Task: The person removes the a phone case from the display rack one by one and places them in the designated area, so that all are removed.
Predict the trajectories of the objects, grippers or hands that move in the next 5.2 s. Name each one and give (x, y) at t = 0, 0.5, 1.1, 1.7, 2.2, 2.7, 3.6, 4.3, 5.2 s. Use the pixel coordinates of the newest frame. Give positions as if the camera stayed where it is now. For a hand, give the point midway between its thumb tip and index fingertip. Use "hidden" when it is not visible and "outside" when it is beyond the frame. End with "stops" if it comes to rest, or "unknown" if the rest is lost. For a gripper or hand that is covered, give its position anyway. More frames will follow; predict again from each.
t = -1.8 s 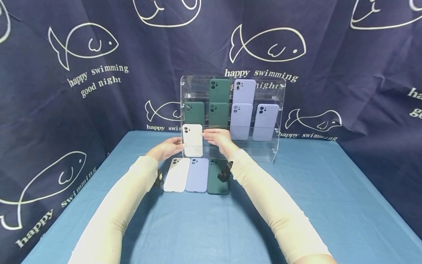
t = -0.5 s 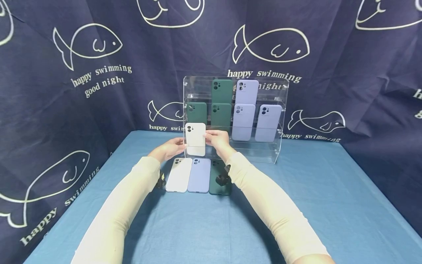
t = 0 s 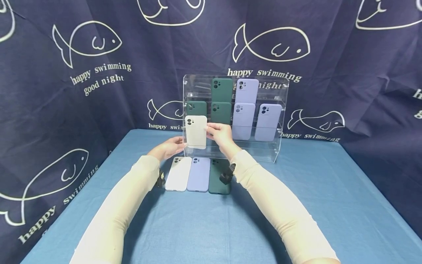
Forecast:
white phone case: (196, 132) (204, 128) (212, 131) (223, 140) (234, 154) (243, 170) (241, 176) stops
right hand: (209, 127) (217, 121) (225, 123) (238, 131) (249, 145) (256, 160) (253, 169) (253, 169) (262, 150)

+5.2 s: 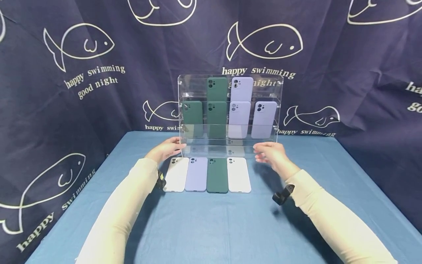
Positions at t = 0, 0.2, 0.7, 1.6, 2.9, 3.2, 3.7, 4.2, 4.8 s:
lavender phone case: (264, 120) (264, 120) (264, 120) (263, 120) (265, 111) (268, 105) (266, 118) (263, 140) (262, 164)
right hand: (259, 148) (264, 139) (272, 121) (277, 106) (281, 102) (285, 97) (286, 106) (281, 127) (274, 151)

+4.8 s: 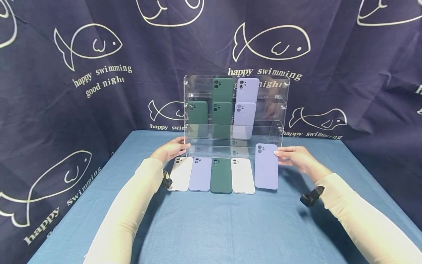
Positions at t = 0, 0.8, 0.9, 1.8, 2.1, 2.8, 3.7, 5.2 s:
lavender phone case: (266, 166) (265, 176) stops
right hand: (279, 152) (273, 165) (273, 165) (274, 167) (274, 167) (276, 163) (281, 131) (257, 113)

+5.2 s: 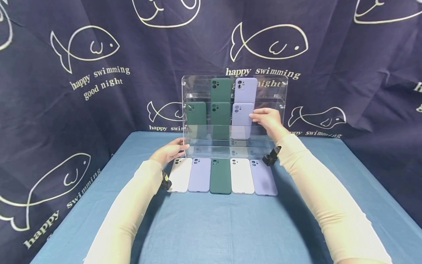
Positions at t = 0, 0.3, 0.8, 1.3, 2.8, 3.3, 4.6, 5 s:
lavender phone case: (242, 121) (242, 121) (243, 118) (246, 112) (272, 136) (279, 155) (286, 178) (286, 178)
right hand: (256, 113) (256, 115) (255, 112) (259, 106) (287, 128) (292, 145) (294, 172) (294, 172)

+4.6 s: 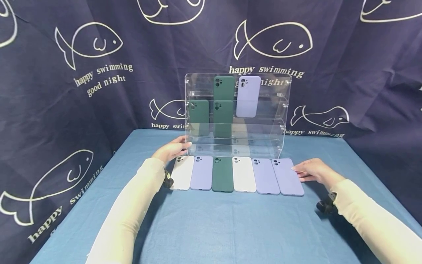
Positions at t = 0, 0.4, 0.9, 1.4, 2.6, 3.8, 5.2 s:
right hand: (296, 171) (296, 171) (297, 171) (297, 169) (299, 152) (267, 114) (235, 113)

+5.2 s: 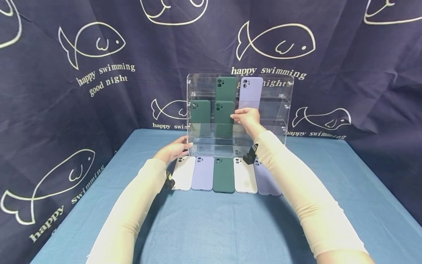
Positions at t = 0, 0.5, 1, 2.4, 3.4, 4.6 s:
dark green phone case: (224, 120) (224, 120) (226, 111) (234, 131) (220, 186) (208, 213)
right hand: (237, 114) (236, 115) (239, 107) (249, 128) (234, 180) (221, 206)

